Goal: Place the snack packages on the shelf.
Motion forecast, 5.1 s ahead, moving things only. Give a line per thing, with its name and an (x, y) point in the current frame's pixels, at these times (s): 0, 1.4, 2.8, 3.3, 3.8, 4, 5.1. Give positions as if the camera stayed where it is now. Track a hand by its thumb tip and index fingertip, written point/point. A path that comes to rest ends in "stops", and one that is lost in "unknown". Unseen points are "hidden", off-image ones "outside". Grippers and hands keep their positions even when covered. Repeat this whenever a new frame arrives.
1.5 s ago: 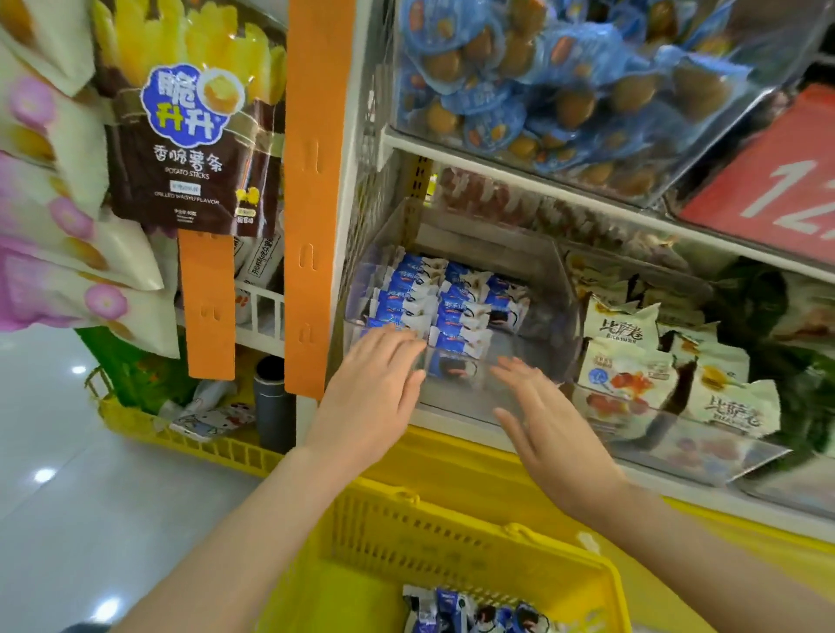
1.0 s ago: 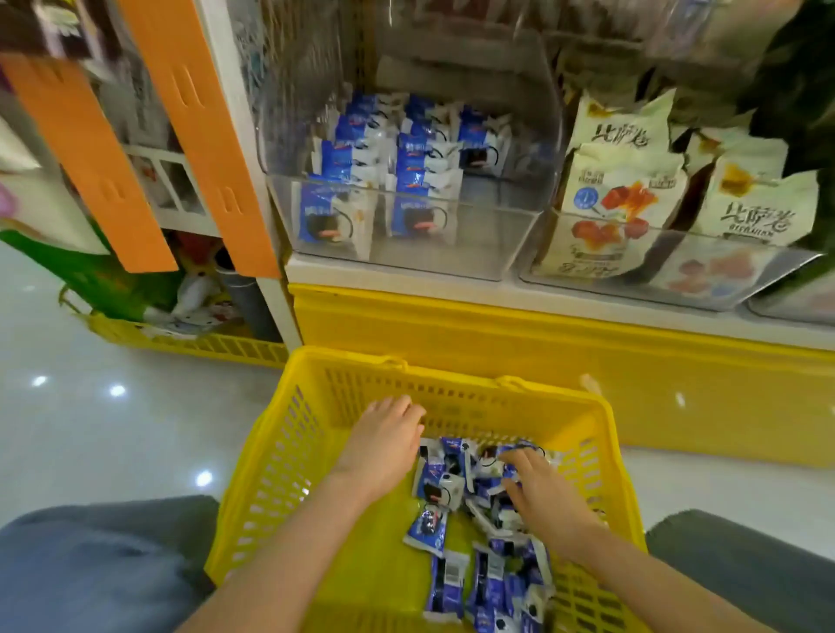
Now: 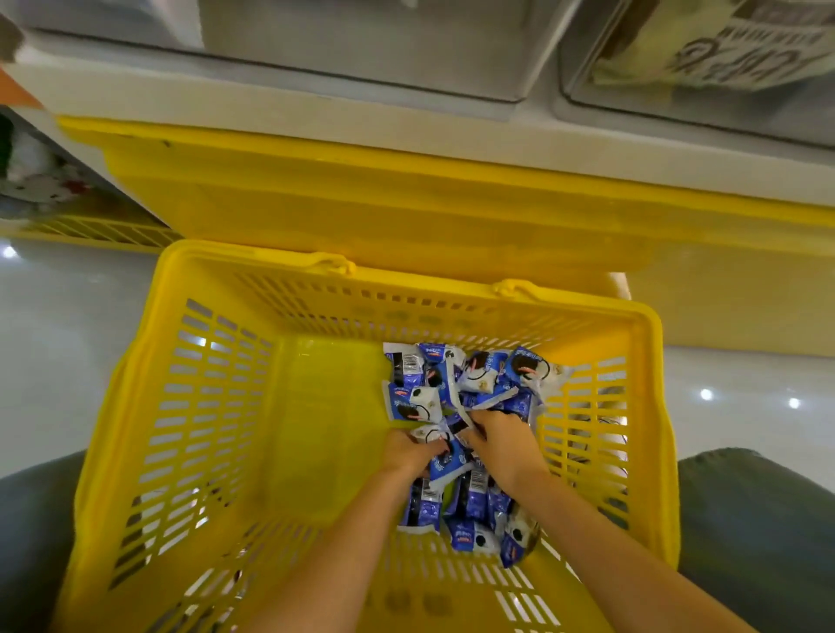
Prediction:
blue and white Oreo packet: (467, 426) (396, 335) outside hidden hidden hidden hidden
blue and white Oreo packet: (444, 457) (109, 424) hidden hidden hidden hidden outside
left hand: (445, 445)/(438, 444) (283, 268)/(304, 209) unknown
right hand: (463, 424)/(464, 437) (362, 231)/(391, 225) outside unknown

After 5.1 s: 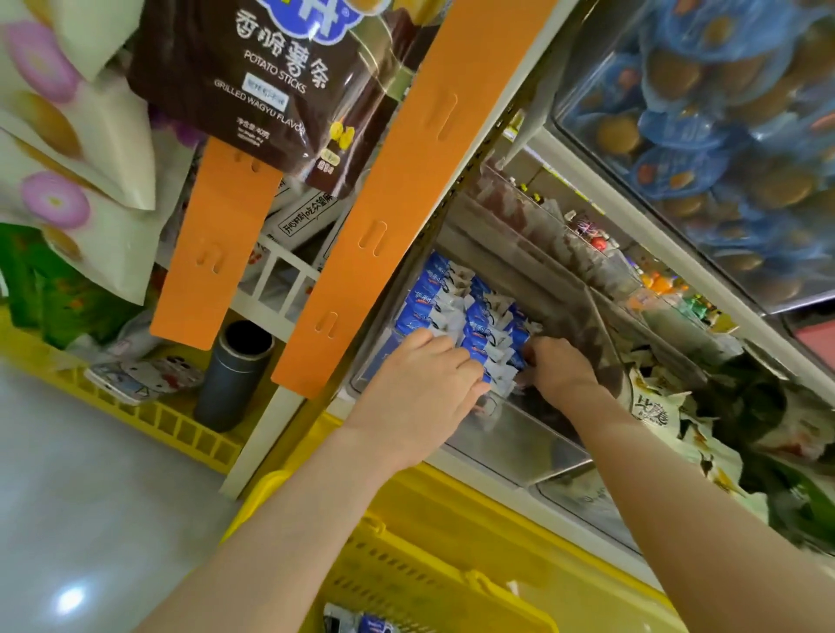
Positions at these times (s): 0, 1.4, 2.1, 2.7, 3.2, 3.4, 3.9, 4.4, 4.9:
blue and white Oreo packet: hidden outside outside (441, 626) outside (512, 621) (560, 439) (479, 408) (473, 419)
blue and white Oreo packet: outside outside outside outside (485, 603) (482, 551) (435, 446) (432, 408) (449, 421)
left hand: (489, 377)/(475, 377) outside outside (455, 615)/(455, 621) outside/(493, 583) (520, 586)/(504, 531) (456, 436)/(448, 400) (453, 399)/(439, 365) (463, 415)/(458, 386)
right hand: (519, 371)/(523, 355) outside outside/(418, 618) outside/(438, 596) outside/(500, 571) (532, 587)/(532, 547) (555, 437)/(540, 414) (492, 388)/(480, 384) (523, 346)/(501, 357)

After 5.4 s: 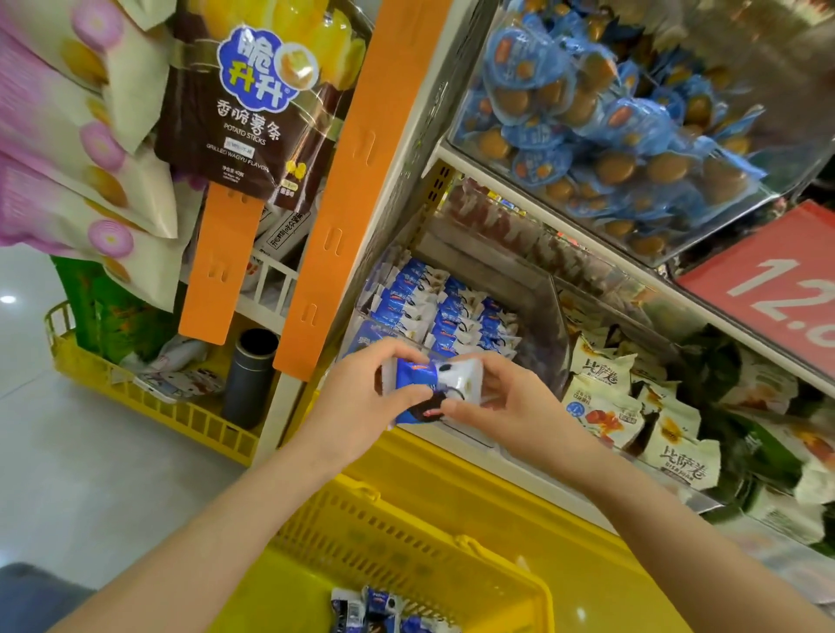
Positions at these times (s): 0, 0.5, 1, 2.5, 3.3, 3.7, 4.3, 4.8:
blue and white Oreo packet: (434, 389) (519, 340) (496, 364) (489, 366) stops
blue and white Oreo packet: hidden hidden hidden outside outside (416, 628) (409, 606) (462, 548)
blue and white Oreo packet: (346, 611) (346, 611) (346, 611) (346, 611) outside outside (381, 612) (421, 504)
left hand: (432, 384)/(432, 354) (439, 332)/(443, 305) (427, 344)/(423, 352) (394, 575)/(397, 554) (360, 632)/(342, 627) (356, 630)/(348, 614) (403, 561)/(422, 577) (456, 499)/(451, 477)
right hand: (434, 403)/(436, 364) (527, 331)/(529, 312) (491, 362)/(488, 351) (454, 610)/(455, 582) (420, 621)/(428, 604) (432, 613)/(428, 620) outside/(412, 581) (456, 539)/(448, 533)

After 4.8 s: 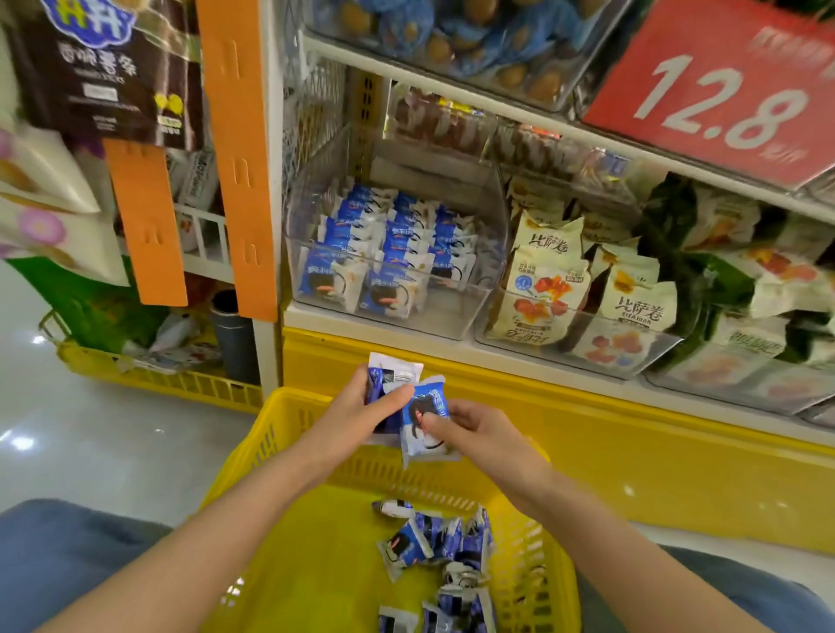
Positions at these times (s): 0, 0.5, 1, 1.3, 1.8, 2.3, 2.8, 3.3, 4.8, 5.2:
blue and white Oreo packet: (425, 420) (455, 225) (443, 257) (449, 266) (444, 267) (435, 268) hidden hidden hidden hidden
blue and white Oreo packet: (389, 395) (360, 291) (344, 257) (340, 256) (373, 290) (367, 318) (404, 272) (444, 262) (445, 293) (445, 293)
left hand: (412, 381)/(408, 366) (370, 288)/(362, 265) (349, 252)/(340, 238) (347, 248)/(336, 235) (373, 279)/(372, 262) (369, 306)/(375, 286) (385, 273)/(375, 253) (381, 253)/(386, 258) (388, 303)/(396, 287) (405, 452)/(409, 433)
right hand: (417, 414)/(412, 411) (450, 225)/(460, 202) (447, 276)/(442, 256) (450, 276)/(444, 256) (377, 268)/(377, 277) (379, 356)/(373, 339) (403, 280)/(407, 260) (449, 264)/(452, 243) (450, 339)/(453, 303) (459, 486)/(457, 472)

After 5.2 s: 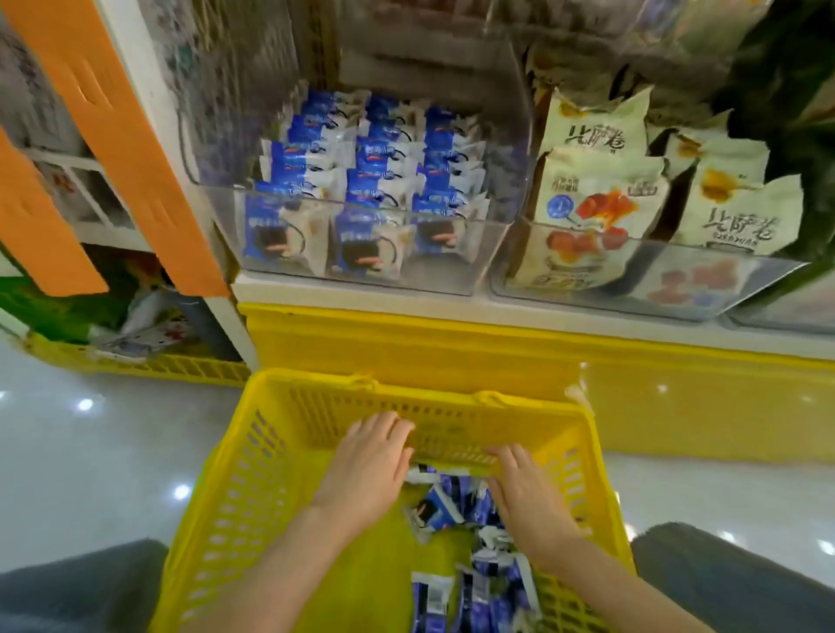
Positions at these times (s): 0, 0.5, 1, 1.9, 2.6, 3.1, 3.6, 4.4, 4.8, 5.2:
blue and white Oreo packet: (480, 502) (474, 491) (473, 484) (467, 446) (437, 159) (439, 241) hidden hidden (442, 255) (442, 255)
blue and white Oreo packet: (421, 475) (425, 484) (412, 485) (410, 412) (320, 255) (330, 239) (353, 230) (356, 257) (360, 220) (396, 78)
left hand: (416, 436)/(420, 409) (428, 492)/(426, 461) (417, 477)/(413, 473) (441, 416)/(435, 386) (303, 237)/(302, 227) (292, 215)/(287, 207) (300, 226)/(290, 192) (255, 167)/(300, 222) (309, 183)/(323, 141) (274, 158)/(297, 198)
right hand: (486, 463)/(483, 443) (476, 486)/(484, 455) (468, 483)/(477, 456) (450, 439)/(457, 416) (450, 160)/(456, 118) (453, 209)/(447, 221) (309, 246)/(320, 226) (282, 264)/(321, 249) (304, 203)/(300, 171) (363, 51)/(379, 46)

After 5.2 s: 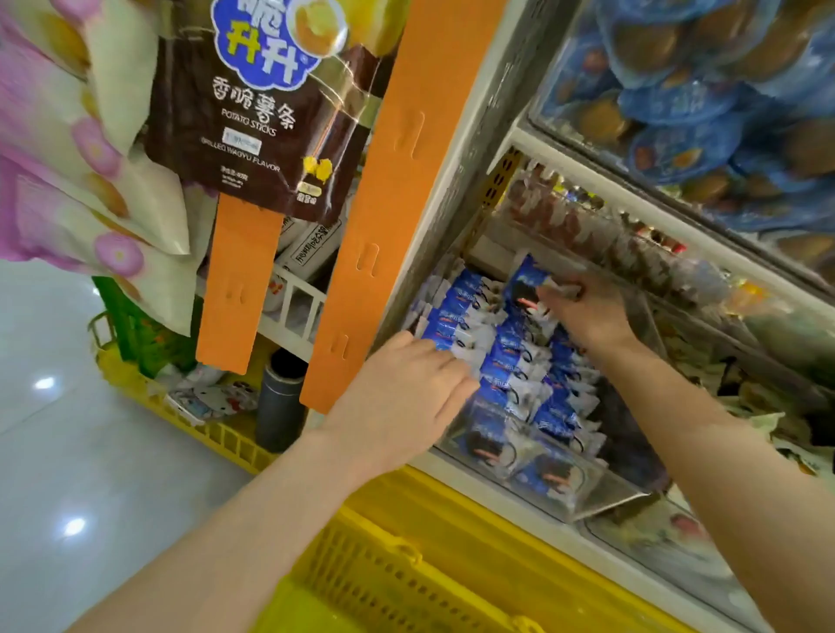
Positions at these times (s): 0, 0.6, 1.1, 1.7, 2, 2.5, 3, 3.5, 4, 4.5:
blue and white Oreo packet: (535, 290) (490, 258) (487, 259) stops
blue and white Oreo packet: hidden hidden hidden outside outside outside outside outside outside (589, 451)
blue and white Oreo packet: outside outside outside outside outside outside outside outside outside (428, 472)
left hand: (480, 369)/(464, 388) (474, 376)/(460, 389) (474, 377)/(461, 393) (477, 576)/(477, 552) outside outside outside outside outside/(479, 616) (439, 462)/(433, 414)
right hand: (536, 280)/(545, 278) (495, 252)/(506, 234) (505, 275)/(505, 273) outside/(571, 619) outside outside outside outside outside (571, 421)/(554, 415)

